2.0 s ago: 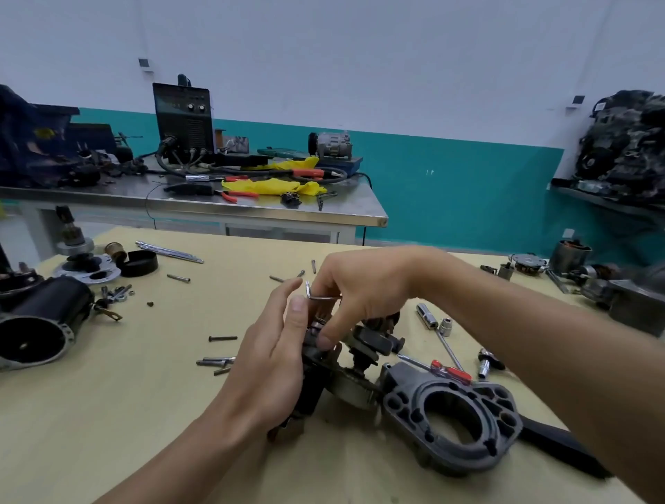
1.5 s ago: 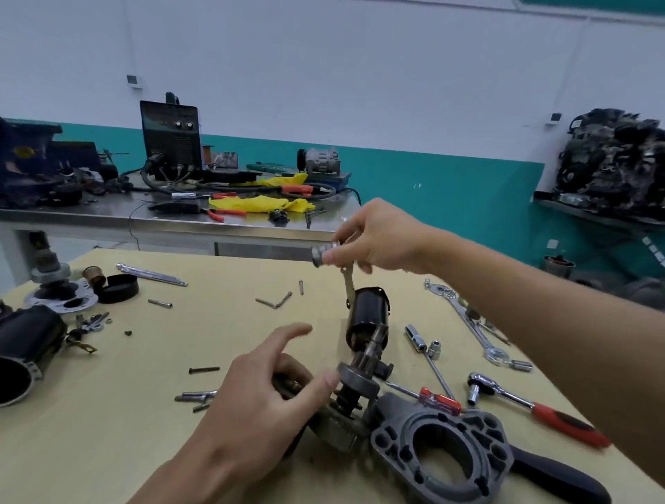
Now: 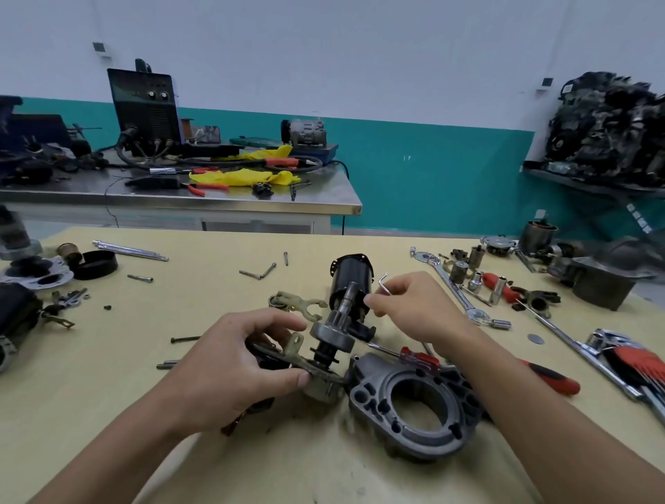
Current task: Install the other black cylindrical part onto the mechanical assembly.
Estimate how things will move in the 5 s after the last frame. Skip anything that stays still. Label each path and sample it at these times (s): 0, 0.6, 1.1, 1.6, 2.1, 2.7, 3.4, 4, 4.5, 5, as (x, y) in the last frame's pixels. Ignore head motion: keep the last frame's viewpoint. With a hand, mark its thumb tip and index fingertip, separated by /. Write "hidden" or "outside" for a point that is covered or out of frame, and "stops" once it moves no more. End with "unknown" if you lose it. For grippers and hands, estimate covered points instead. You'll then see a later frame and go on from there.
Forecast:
mechanical assembly with shaft and solenoid: (306, 374) (282, 341) (265, 304) (243, 282) (253, 282) (282, 316) (281, 338) (284, 346) (270, 347) (276, 350)
black cylindrical motor housing: (351, 283) (351, 283) (350, 292) (348, 277) (312, 318) (329, 398) (317, 421) (305, 420) (295, 405) (302, 411)
small silver hex key: (383, 286) (398, 318) (401, 334) stops
pinion gear with clutch: (332, 336) (305, 304) (273, 255) (244, 230) (262, 219) (303, 253) (305, 271) (307, 285) (295, 290) (302, 289)
left hand: (309, 379)/(312, 328) (274, 345)/(287, 314) (254, 308)/(249, 256) (237, 289)/(215, 233) (246, 297)/(212, 208) (246, 338)/(260, 236) (265, 319)/(274, 249) (276, 336)/(273, 254) (258, 323)/(263, 250) (263, 326)/(281, 255)
right hand: (364, 293)/(377, 312) (412, 318)/(409, 322) (326, 264)/(357, 279) (317, 290)/(322, 257) (277, 358)/(294, 296) (311, 408)/(273, 357) (319, 432)/(260, 378) (274, 388)/(254, 331) (240, 412)/(255, 336) (261, 413)/(265, 365)

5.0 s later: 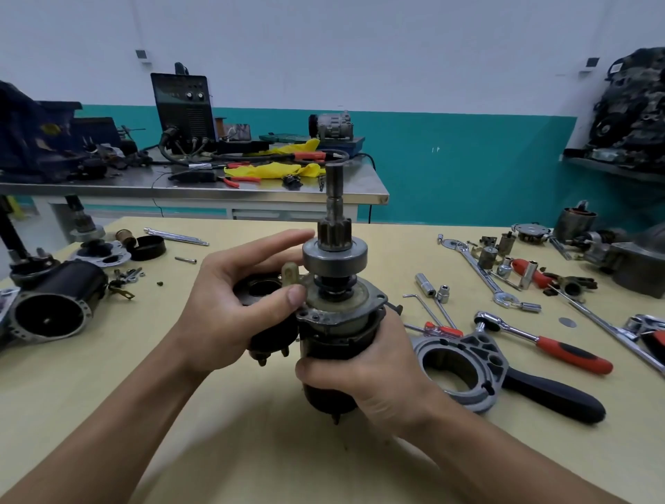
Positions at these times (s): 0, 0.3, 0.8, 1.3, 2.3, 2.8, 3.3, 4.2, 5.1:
mechanical assembly with shaft and solenoid: (312, 309) (317, 309) (322, 302) (313, 297) (313, 301) (302, 298) (308, 301) stops
black cylindrical motor housing: (335, 364) (338, 359) (345, 352) (342, 350) (341, 358) (342, 360) (349, 346) (373, 350) (373, 350)
left hand: (301, 286)/(316, 226) (312, 282)/(313, 223) (316, 277)/(303, 210) (296, 274)/(307, 217) (296, 275)/(314, 227) (287, 274)/(303, 224) (296, 281)/(307, 238) (302, 281)/(310, 246) (299, 281)/(307, 236)
right hand: (298, 365)/(302, 323) (302, 360)/(304, 319) (306, 357)/(314, 323) (302, 357)/(308, 319) (304, 356)/(302, 305) (333, 323)/(321, 251) (299, 358)/(331, 221) (312, 282)/(322, 242) (296, 275)/(326, 191)

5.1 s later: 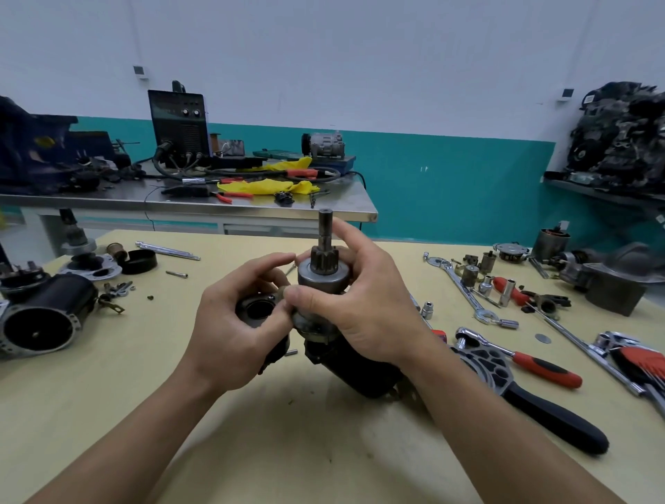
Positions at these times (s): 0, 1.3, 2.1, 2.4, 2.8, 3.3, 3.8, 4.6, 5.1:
mechanical assembly with shaft and solenoid: (298, 320) (296, 316) (287, 285) (300, 296) (312, 305) (309, 305) (312, 304) (292, 294) (301, 289)
black cylindrical motor housing: (355, 366) (355, 366) (346, 331) (327, 348) (342, 353) (343, 354) (346, 352) (349, 344) (348, 346)
pinion gear with clutch: (323, 274) (400, 312) (408, 311) stops
left hand: (288, 298)/(297, 255) (281, 304)/(289, 263) (266, 274)/(262, 240) (283, 283)/(286, 240) (296, 292)/(311, 253) (294, 290)/(310, 245) (295, 288)/(301, 247) (271, 276)/(284, 264) (276, 270)/(280, 238)
right hand: (286, 292)/(316, 214) (364, 281)/(355, 270) (322, 362)/(325, 313) (310, 361)/(309, 309) (312, 347)/(316, 298) (308, 346)/(309, 300) (311, 343)/(312, 296) (305, 351)/(314, 314) (302, 354)/(312, 312)

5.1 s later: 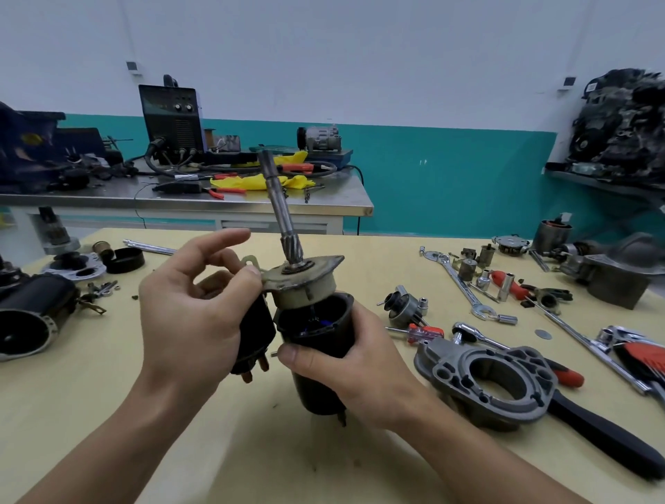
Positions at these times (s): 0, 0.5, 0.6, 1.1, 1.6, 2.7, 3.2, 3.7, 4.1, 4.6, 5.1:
mechanical assembly with shaft and solenoid: (279, 287) (305, 314) (306, 314) (299, 313) (316, 311) (316, 313) (316, 317) (317, 318) (321, 315) (321, 315) (317, 323)
black cylindrical motor housing: (318, 351) (332, 374) (334, 374) (325, 377) (338, 372) (343, 375) (341, 373) (347, 375) stops
left hand: (252, 266)/(254, 232) (286, 300)/(304, 255) (288, 301)/(310, 257) (281, 298)/(301, 233) (305, 297)/(323, 236) (358, 278)/(369, 273) (360, 268)/(362, 277) (361, 265)/(364, 276) (370, 257)/(370, 269) (364, 264)/(368, 269) (369, 274)/(372, 282)
right hand: (281, 357)/(295, 311) (295, 363)/(305, 301) (293, 366)/(306, 300) (324, 312)/(308, 278) (333, 320)/(317, 291) (343, 306)/(318, 287) (304, 359)/(319, 293) (314, 349)/(317, 299) (313, 350)/(316, 301) (309, 353)/(313, 303) (304, 361)/(314, 322)

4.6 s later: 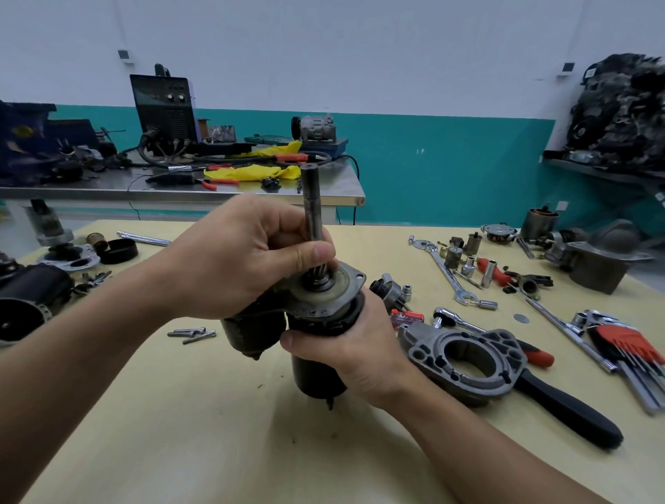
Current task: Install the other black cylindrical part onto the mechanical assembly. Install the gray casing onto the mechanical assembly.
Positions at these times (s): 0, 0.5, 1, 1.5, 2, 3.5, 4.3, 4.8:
mechanical assembly with shaft and solenoid: (294, 298) (293, 307) (287, 309) (296, 297) (264, 305) (261, 354) (256, 352) (256, 352)
black cylindrical motor housing: (321, 353) (320, 355) (325, 357) (329, 350) (325, 347) (341, 330) (345, 332) (335, 331)
left hand: (331, 250)/(340, 255) (338, 260)/(344, 267) (328, 259)/(336, 260) (327, 239)/(331, 262) (289, 256)/(297, 233) (305, 284)/(285, 313) (341, 321)/(325, 321) (321, 268)/(295, 276)
right hand: (287, 335)/(292, 288) (283, 343)/(293, 306) (289, 345)/(292, 299) (290, 335)/(296, 290) (287, 362)/(301, 306) (308, 345)/(328, 270) (309, 344)/(321, 274) (299, 351)/(318, 274)

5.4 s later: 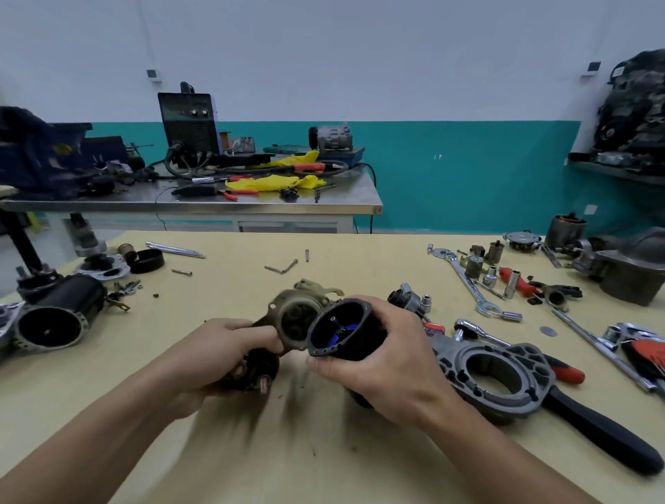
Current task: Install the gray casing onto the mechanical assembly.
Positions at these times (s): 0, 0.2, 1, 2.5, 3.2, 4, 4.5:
mechanical assembly with shaft and solenoid: (276, 333) (286, 309) (335, 305) (323, 299) (319, 303) (269, 331) (261, 306)
black cylindrical motor housing: (350, 341) (350, 340) (355, 353) (351, 336) (349, 336) (308, 289) (320, 297)
left hand: (287, 348)/(280, 355) (299, 335)/(292, 333) (313, 346)/(322, 282) (316, 341)/(360, 272) (347, 339)/(350, 287) (276, 278)/(303, 280) (289, 293)/(278, 254)
right hand: (306, 359)/(327, 321) (308, 357)/(325, 326) (321, 336)/(336, 290) (320, 353)/(322, 312) (316, 363)/(322, 329) (381, 276)/(378, 323) (363, 303)/(364, 327)

